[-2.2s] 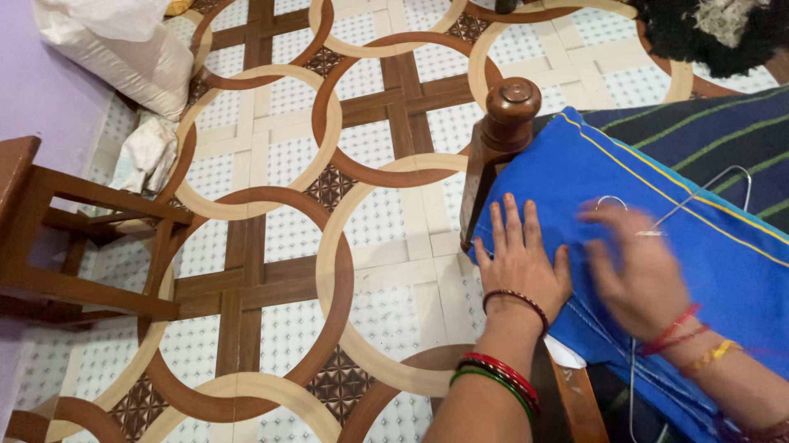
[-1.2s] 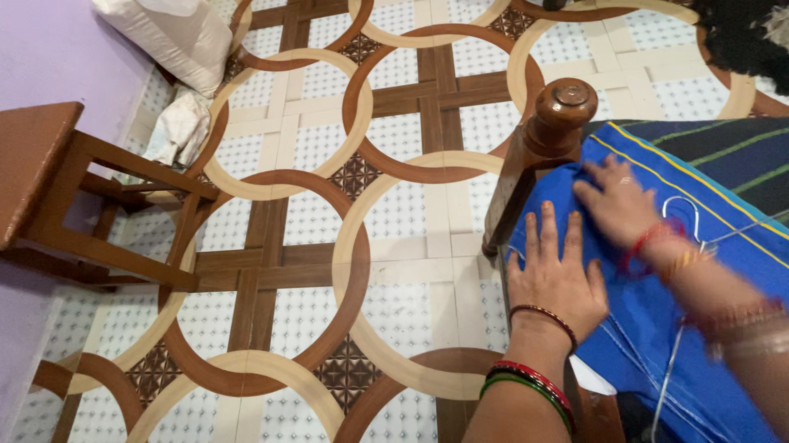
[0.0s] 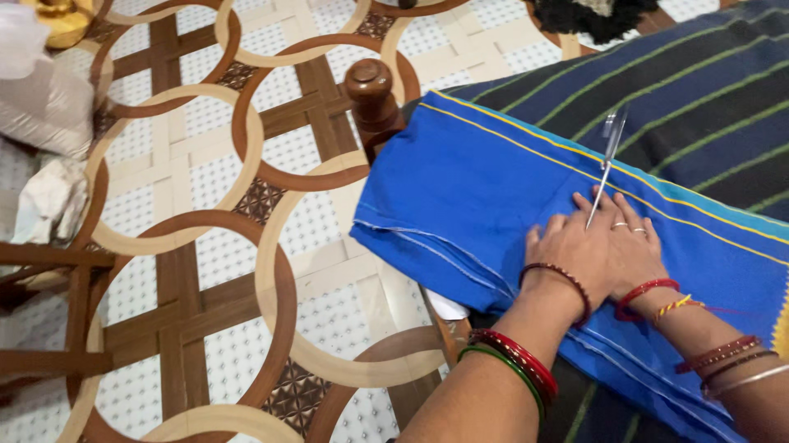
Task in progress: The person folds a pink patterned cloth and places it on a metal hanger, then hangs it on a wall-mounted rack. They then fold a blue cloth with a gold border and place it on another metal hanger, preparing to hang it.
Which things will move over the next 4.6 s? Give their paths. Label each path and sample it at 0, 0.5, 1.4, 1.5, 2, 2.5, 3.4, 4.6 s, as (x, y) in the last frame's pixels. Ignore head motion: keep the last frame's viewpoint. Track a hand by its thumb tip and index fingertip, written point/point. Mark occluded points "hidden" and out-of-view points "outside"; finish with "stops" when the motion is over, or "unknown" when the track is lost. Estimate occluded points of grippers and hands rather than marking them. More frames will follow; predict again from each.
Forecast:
blue cloth with gold border: (567, 240) (567, 240) (567, 240) (567, 240) (567, 240) (567, 240) (619, 250) (660, 157)
metal wire hanger: (604, 178) (565, 189) (575, 193) (577, 193) (569, 192) (597, 193) (756, 234) outside
left hand: (607, 247)/(596, 200) (581, 297)/(586, 245) (588, 305)/(591, 251) (593, 306)/(597, 249) (590, 306)/(593, 245) (617, 338)/(615, 268) (655, 402)/(624, 342) (740, 393)/(687, 335)
right hand: (571, 251)/(575, 200) (700, 259)/(754, 234) (655, 277)/(705, 239) (607, 267)/(632, 224) (743, 261)/outside (673, 253)/(670, 237) outside/(749, 208) unknown

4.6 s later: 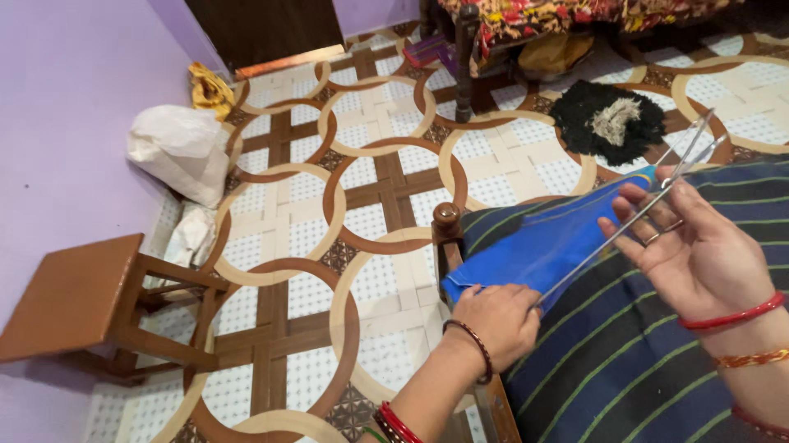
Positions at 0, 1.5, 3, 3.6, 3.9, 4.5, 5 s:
blue cloth with gold border: (542, 246) (753, 213) outside outside (775, 325) (774, 281) (762, 278)
metal wire hanger: (663, 191) outside outside outside outside outside outside
left hand: (533, 312)/(533, 304) outside outside outside outside outside outside
right hand: (690, 185)/(661, 176) (590, 287)/(661, 234) outside outside outside outside outside

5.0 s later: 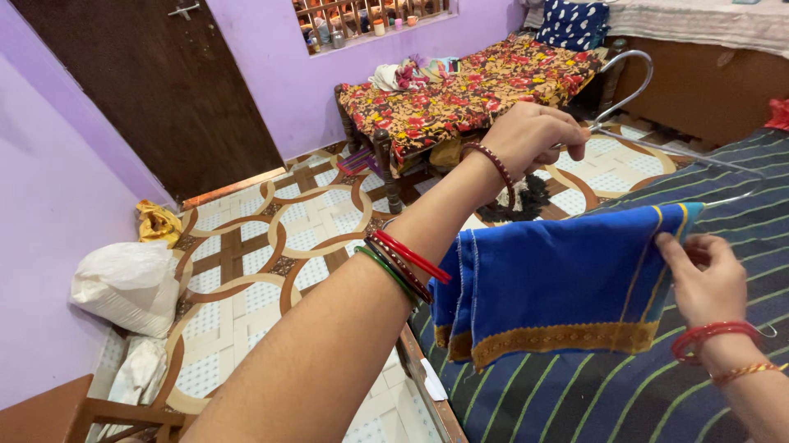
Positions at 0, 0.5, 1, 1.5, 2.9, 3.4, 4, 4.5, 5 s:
blue cloth with gold border: (561, 281) (584, 294) (543, 284) (542, 283) (515, 293) (502, 301) (465, 284) (466, 293) (476, 293)
metal wire hanger: (590, 130) (571, 142) (571, 156) (575, 132) (528, 146) (504, 142) (505, 142) (491, 133) (506, 120)
left hand: (586, 134)/(577, 157) (561, 146)/(559, 165) (566, 158)/(564, 175) (565, 141)/(557, 155) (521, 150)/(526, 158) (500, 148)/(503, 155) (498, 145)/(501, 148) (484, 141)/(490, 147) (497, 128)/(503, 136)
right hand: (660, 236)/(680, 246) (685, 206)/(703, 212) (551, 238)/(549, 228) (532, 248)/(529, 218) (569, 251)/(568, 237) (562, 239)/(550, 221) (518, 234)/(509, 219) (502, 245)/(495, 218) (431, 236)/(442, 231)

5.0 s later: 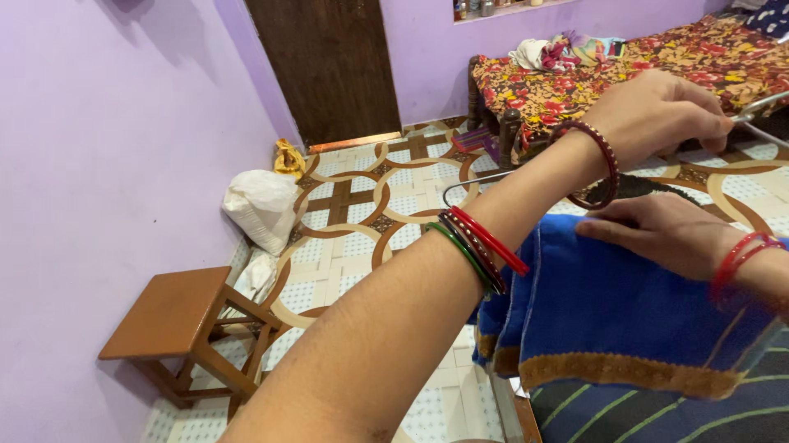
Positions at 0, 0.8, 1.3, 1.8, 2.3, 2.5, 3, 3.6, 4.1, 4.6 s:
blue cloth with gold border: (616, 308) (618, 314) (618, 328) (594, 307) (586, 329) (569, 314) (493, 304) (416, 279) (370, 237) (346, 177)
metal wire hanger: (736, 122) (748, 140) (700, 152) (648, 156) (632, 173) (602, 179) (507, 190) (424, 170) (365, 144) (332, 106)
left hand: (720, 130)/(721, 140) (726, 148)/(724, 158) (689, 157)/(684, 165) (638, 160)/(639, 169) (622, 177)/(624, 183) (594, 185)/(592, 187) (502, 195)/(506, 185) (413, 174)/(420, 167) (358, 149)/(364, 143) (331, 111)/(334, 109)
right hand: (581, 233)/(591, 230) (594, 248)/(596, 226) (575, 268)/(607, 246) (633, 275)/(662, 258) (581, 282)/(608, 261) (571, 279)/(593, 259) (569, 217)/(582, 207) (439, 182)/(445, 171) (374, 147)/(375, 136) (339, 104)/(338, 89)

